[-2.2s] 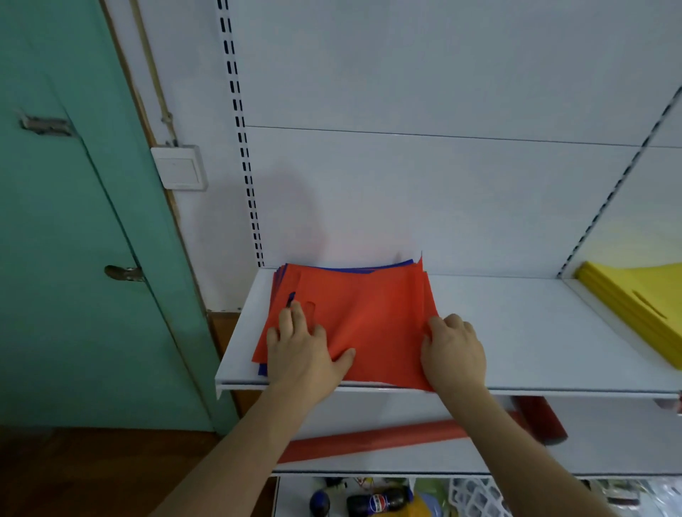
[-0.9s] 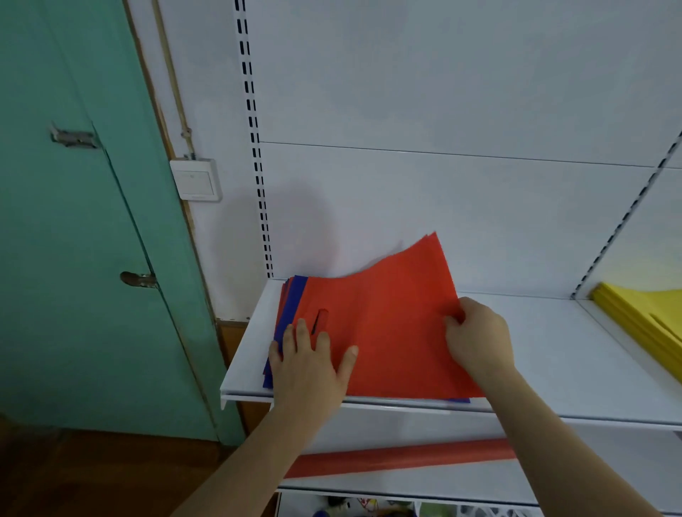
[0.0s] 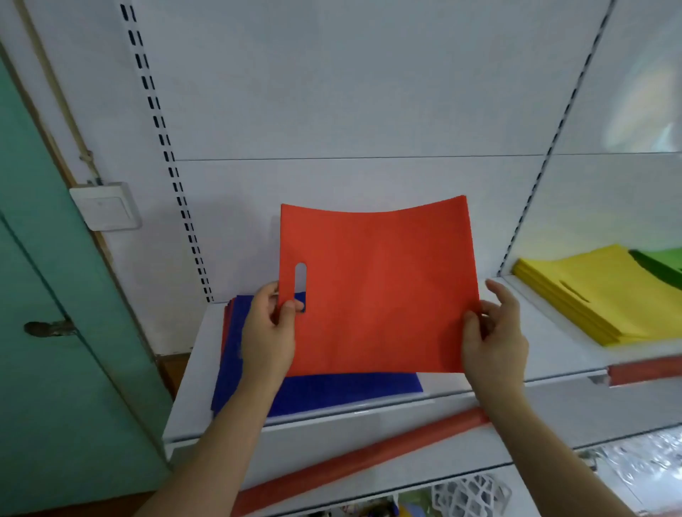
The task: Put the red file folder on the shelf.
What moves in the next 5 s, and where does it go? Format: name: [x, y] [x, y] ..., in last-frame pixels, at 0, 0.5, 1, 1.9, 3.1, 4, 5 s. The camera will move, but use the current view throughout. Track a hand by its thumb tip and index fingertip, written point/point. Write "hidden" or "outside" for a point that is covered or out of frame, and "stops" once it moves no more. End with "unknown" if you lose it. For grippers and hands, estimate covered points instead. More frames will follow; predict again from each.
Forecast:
red file folder: [379, 290] [567, 337] outside outside outside outside outside
left hand: [289, 303]/[289, 287] [444, 321]/[454, 312] outside outside outside outside outside
right hand: [475, 318]/[487, 288] outside/[680, 367] outside outside outside outside outside

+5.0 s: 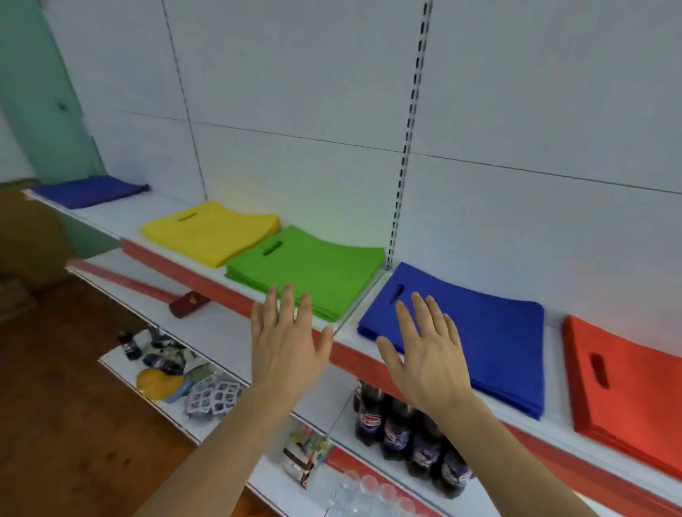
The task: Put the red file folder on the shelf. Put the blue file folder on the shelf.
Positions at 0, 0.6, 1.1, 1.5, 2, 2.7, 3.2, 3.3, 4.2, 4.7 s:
blue file folder: [90, 191] [90, 191] [90, 191] [90, 191] [90, 191] [90, 191] [94, 192] [94, 191] [95, 184] [95, 158]
left hand: [330, 327]/[304, 296] [130, 289]/[105, 272] [38, 259]/[13, 247] [13, 229]/outside [29, 200]/[25, 193] [67, 197]/[76, 190] [80, 200]/[97, 194] [80, 199]/[97, 194] [83, 188]/[93, 182] [81, 158]/[88, 155]
right hand: [383, 337]/[402, 306] [177, 283]/[199, 262] [78, 248]/[100, 232] [55, 227]/[86, 217] [67, 199]/[90, 190] [92, 203]/[122, 201] [93, 205]/[114, 205] [93, 204]/[115, 203] [110, 189]/[104, 190] [97, 166]/[109, 171]

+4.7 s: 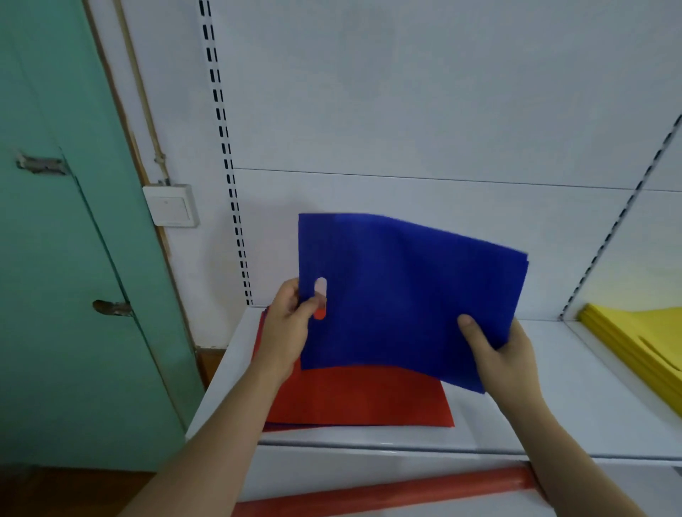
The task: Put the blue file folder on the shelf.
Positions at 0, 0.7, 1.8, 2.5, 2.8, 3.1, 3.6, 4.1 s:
blue file folder: [407, 296] [473, 326] outside outside outside outside outside outside
left hand: [317, 300]/[320, 287] [365, 299]/[366, 277] outside outside outside outside outside outside
right hand: [467, 320]/[477, 319] [587, 373]/[597, 353] outside outside outside outside outside outside

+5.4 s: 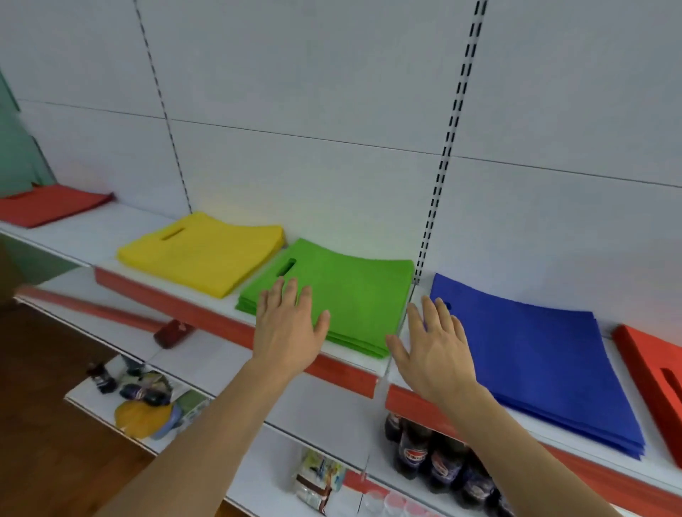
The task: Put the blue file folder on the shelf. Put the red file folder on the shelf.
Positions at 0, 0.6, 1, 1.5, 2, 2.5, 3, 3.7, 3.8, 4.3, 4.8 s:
left hand: [326, 313]/[305, 286] [95, 305]/[74, 286] [20, 263]/outside outside outside [25, 208]/[25, 195] [27, 211]/[35, 203] [28, 213]/[36, 198] [28, 213]/[33, 197] [31, 213]/[42, 205] [49, 194]/[52, 197]
right hand: [390, 333]/[414, 304] [153, 305]/[187, 282] [74, 264]/[104, 244] [10, 233]/[45, 217] [25, 216]/[57, 205] [40, 213]/[75, 207] [49, 217]/[80, 222] [69, 222]/[89, 221] [78, 222]/[94, 221] [87, 211]/[94, 209] [74, 195]/[68, 188]

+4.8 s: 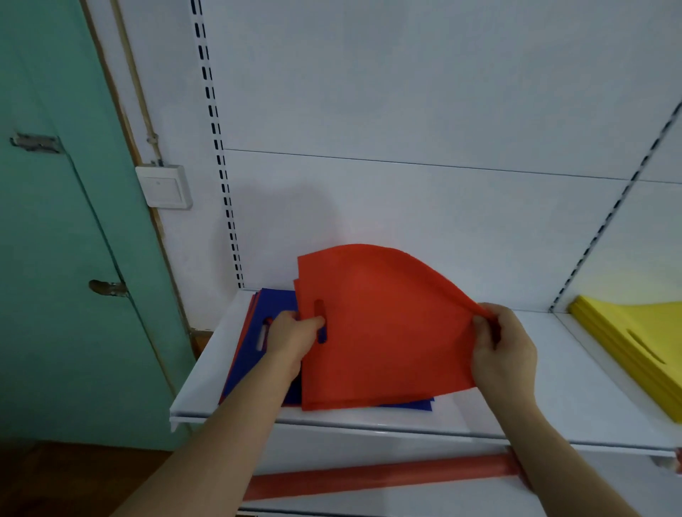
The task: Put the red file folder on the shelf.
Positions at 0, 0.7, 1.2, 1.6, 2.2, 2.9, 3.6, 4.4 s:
red file folder: [386, 328] [404, 289] [439, 301] [623, 372] outside outside outside outside
left hand: [322, 320]/[312, 321] [316, 292]/[324, 280] [338, 287]/[335, 256] [483, 328]/[496, 303] outside outside outside outside
right hand: [484, 323]/[474, 314] [475, 323]/[481, 313] [532, 353]/[552, 342] outside outside unknown

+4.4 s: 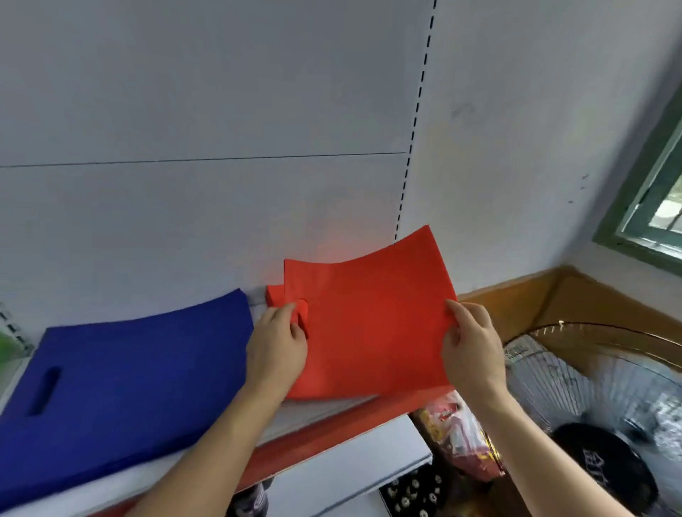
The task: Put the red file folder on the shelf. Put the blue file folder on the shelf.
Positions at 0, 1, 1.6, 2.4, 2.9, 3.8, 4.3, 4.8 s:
left hand: [291, 326]/[296, 308] [319, 331]/[283, 317] [242, 369]/[191, 351] unknown
right hand: [456, 331]/[450, 302] [395, 315]/[411, 307] [318, 346]/[324, 314] outside unknown

